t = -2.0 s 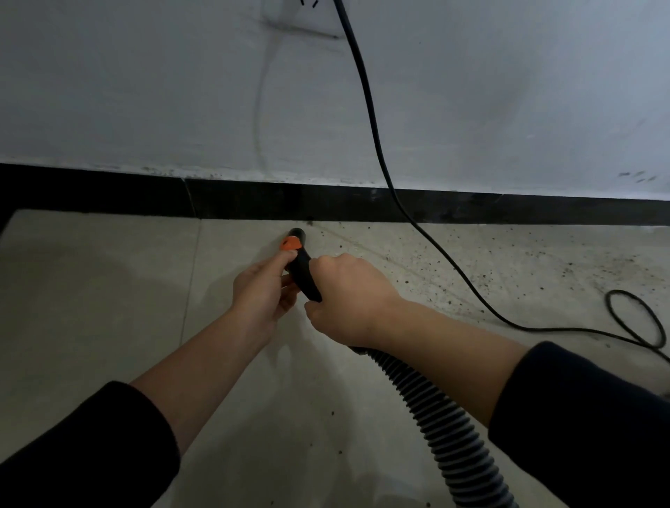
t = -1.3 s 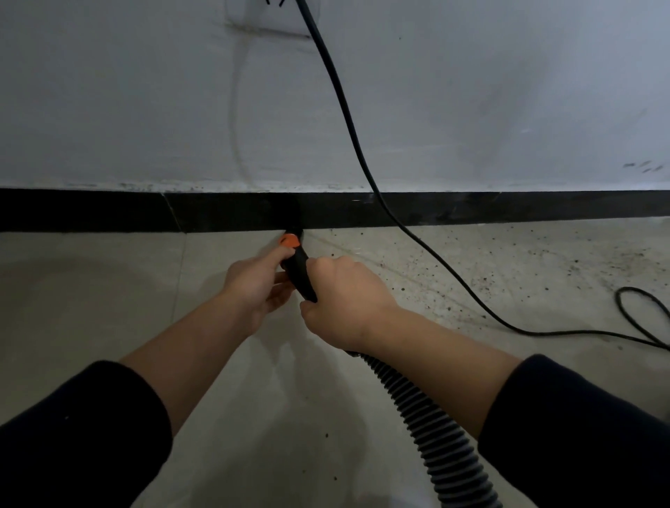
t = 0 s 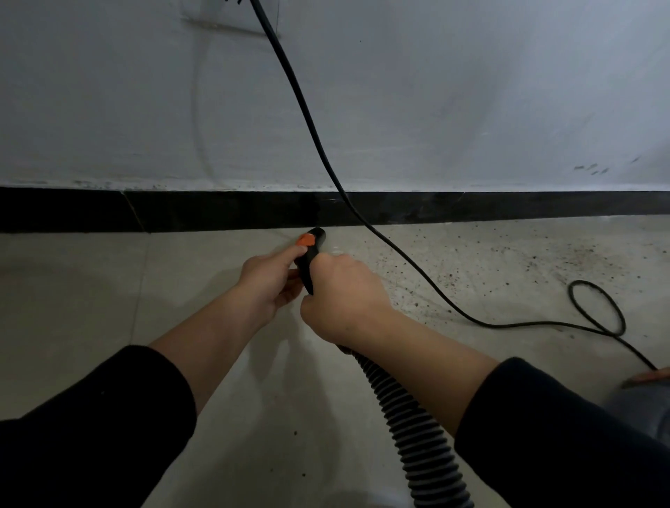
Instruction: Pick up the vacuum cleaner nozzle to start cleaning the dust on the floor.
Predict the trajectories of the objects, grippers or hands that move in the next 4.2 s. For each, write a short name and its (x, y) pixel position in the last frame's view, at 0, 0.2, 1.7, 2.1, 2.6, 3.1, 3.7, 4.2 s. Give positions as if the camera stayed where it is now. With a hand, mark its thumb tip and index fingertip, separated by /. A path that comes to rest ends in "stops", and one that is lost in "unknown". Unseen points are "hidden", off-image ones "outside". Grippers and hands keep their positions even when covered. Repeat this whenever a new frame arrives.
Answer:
black and orange vacuum nozzle with hose: (306, 266) (288, 275) (335, 316) (351, 332) (362, 366) (381, 408) (397, 403) (391, 367)
left hand: (307, 248)/(302, 257) (290, 257)/(287, 264) (339, 293)/(334, 301) (356, 310)/(353, 318) (368, 341)/(366, 349) (386, 379)/(382, 385) (406, 370)/(397, 378) (389, 332)/(382, 337)
right hand: (310, 291)/(313, 278) (296, 302)/(294, 289) (351, 348)/(345, 326) (368, 367)/(362, 343) (379, 409)/(373, 377) (396, 460)/(402, 436) (413, 451)/(420, 431) (398, 402)/(418, 400)

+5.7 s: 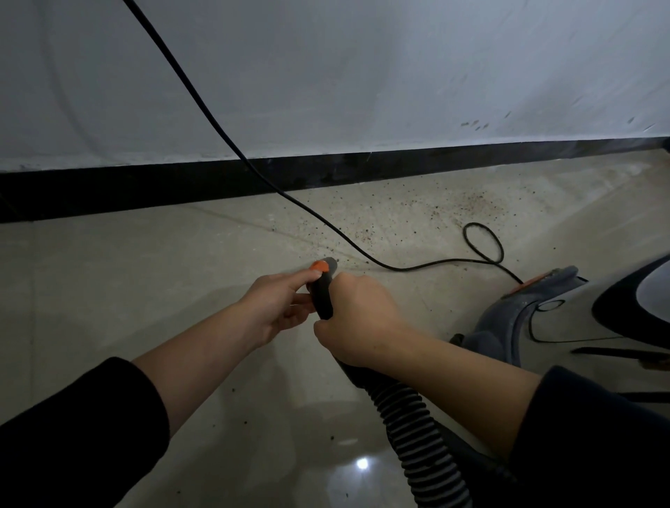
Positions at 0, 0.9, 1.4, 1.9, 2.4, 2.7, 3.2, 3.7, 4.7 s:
black and orange vacuum nozzle with hose: (321, 296) (298, 284) (272, 265) (254, 251) (276, 244) (284, 241) (300, 264) (326, 290) (363, 294)
left hand: (324, 273)/(319, 279) (298, 257)/(291, 265) (274, 238)/(268, 249) (248, 230)/(244, 235) (276, 226)/(269, 232) (281, 226)/(279, 238) (302, 244)/(295, 253) (328, 269)/(319, 280) (368, 276)/(357, 289)
right hand: (325, 313)/(334, 305) (301, 302)/(314, 294) (273, 282)/(284, 274) (257, 270)/(268, 259) (277, 256)/(279, 244) (287, 253)/(293, 251) (294, 276)/(303, 272) (321, 306)/(331, 303) (363, 306)/(372, 304)

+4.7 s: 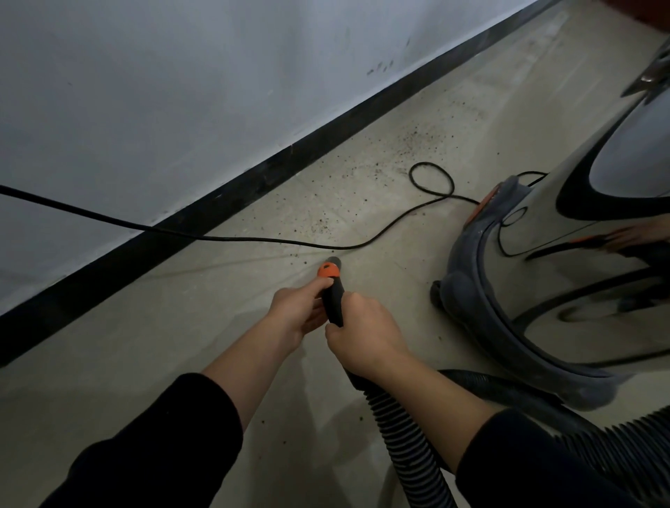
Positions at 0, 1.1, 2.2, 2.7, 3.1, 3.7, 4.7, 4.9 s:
black and orange vacuum nozzle with hose: (333, 302) (283, 298) (306, 295) (322, 292) (342, 285) (321, 277) (248, 280) (239, 275)
left hand: (333, 280)/(329, 293) (280, 277)/(276, 286) (301, 274)/(297, 281) (317, 272)/(315, 278) (337, 268)/(335, 270) (315, 262)/(315, 266) (243, 269)/(243, 271) (237, 268)/(240, 266)
right hand: (334, 319)/(341, 314) (285, 318)/(289, 312) (304, 310)/(309, 307) (319, 304)/(321, 303) (338, 296)/(342, 298) (316, 288)/(320, 287) (245, 293)/(250, 286) (235, 286)/(239, 275)

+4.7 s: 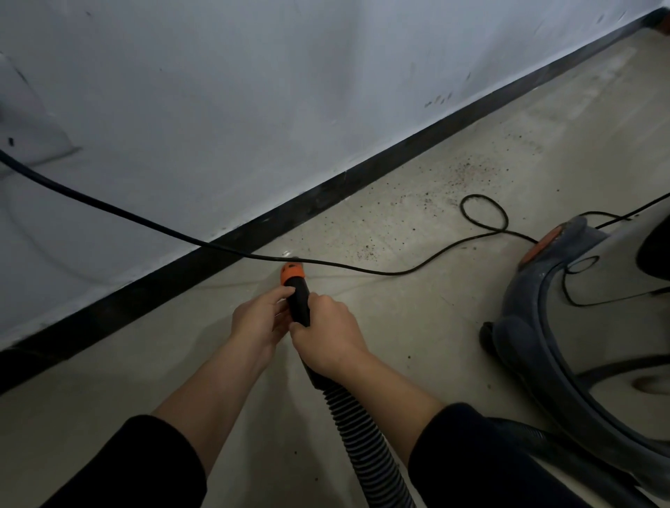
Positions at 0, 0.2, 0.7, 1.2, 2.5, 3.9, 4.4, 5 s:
black and orange vacuum nozzle with hose: (298, 304) (289, 298) (297, 287) (323, 285) (374, 291) (302, 276) (292, 270) (311, 256)
left hand: (294, 292)/(293, 294) (288, 291)/(290, 288) (294, 282)/(292, 270) (322, 280)/(315, 268) (370, 291)/(365, 275) (298, 275)/(293, 262) (290, 273)/(289, 259) (309, 258)/(307, 248)
right hand: (296, 318)/(300, 311) (287, 310)/(290, 299) (293, 298)/(296, 292) (317, 294)/(321, 292) (369, 300)/(371, 295) (297, 290)/(301, 280) (291, 285)/(292, 275) (308, 267)/(310, 261)

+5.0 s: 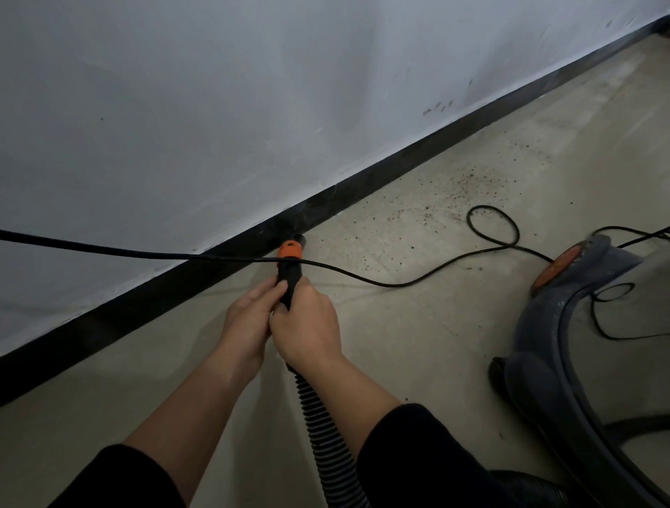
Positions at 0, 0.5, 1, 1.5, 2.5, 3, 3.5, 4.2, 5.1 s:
black and orange vacuum nozzle with hose: (289, 283) (305, 283) (325, 296) (348, 309) (381, 347) (379, 347) (349, 340) (396, 329) (391, 385)
left hand: (286, 285)/(287, 273) (302, 287)/(303, 276) (319, 303)/(318, 290) (342, 313)/(340, 298) (377, 321)/(378, 324) (375, 323)/(376, 327) (341, 315)/(345, 317) (393, 303)/(395, 308) (387, 356)/(389, 361)
right hand: (283, 298)/(286, 289) (299, 298)/(303, 290) (317, 317)/(320, 305) (342, 326)/(347, 315) (368, 369)/(376, 366) (372, 372)/(376, 369) (344, 363)/(346, 356) (387, 346)/(393, 343) (391, 416)/(396, 413)

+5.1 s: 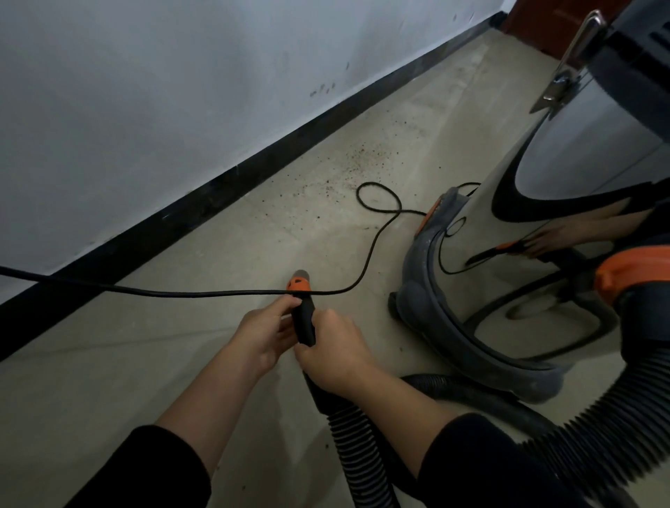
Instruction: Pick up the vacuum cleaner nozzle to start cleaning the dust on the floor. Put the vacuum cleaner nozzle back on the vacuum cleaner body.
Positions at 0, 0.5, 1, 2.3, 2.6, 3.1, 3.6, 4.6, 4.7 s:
black and orange vacuum nozzle with hose: (305, 322) (281, 340) (304, 324) outside outside outside outside outside outside
gray and steel canister vacuum cleaner: (555, 225) (555, 225) (555, 225) outside outside outside outside outside outside
left hand: (300, 302)/(303, 307) (269, 316)/(268, 314) (239, 292)/(232, 296) outside outside outside outside outside outside
right hand: (304, 341)/(308, 338) (284, 365)/(289, 355) (302, 345)/(307, 333) outside outside outside outside outside outside

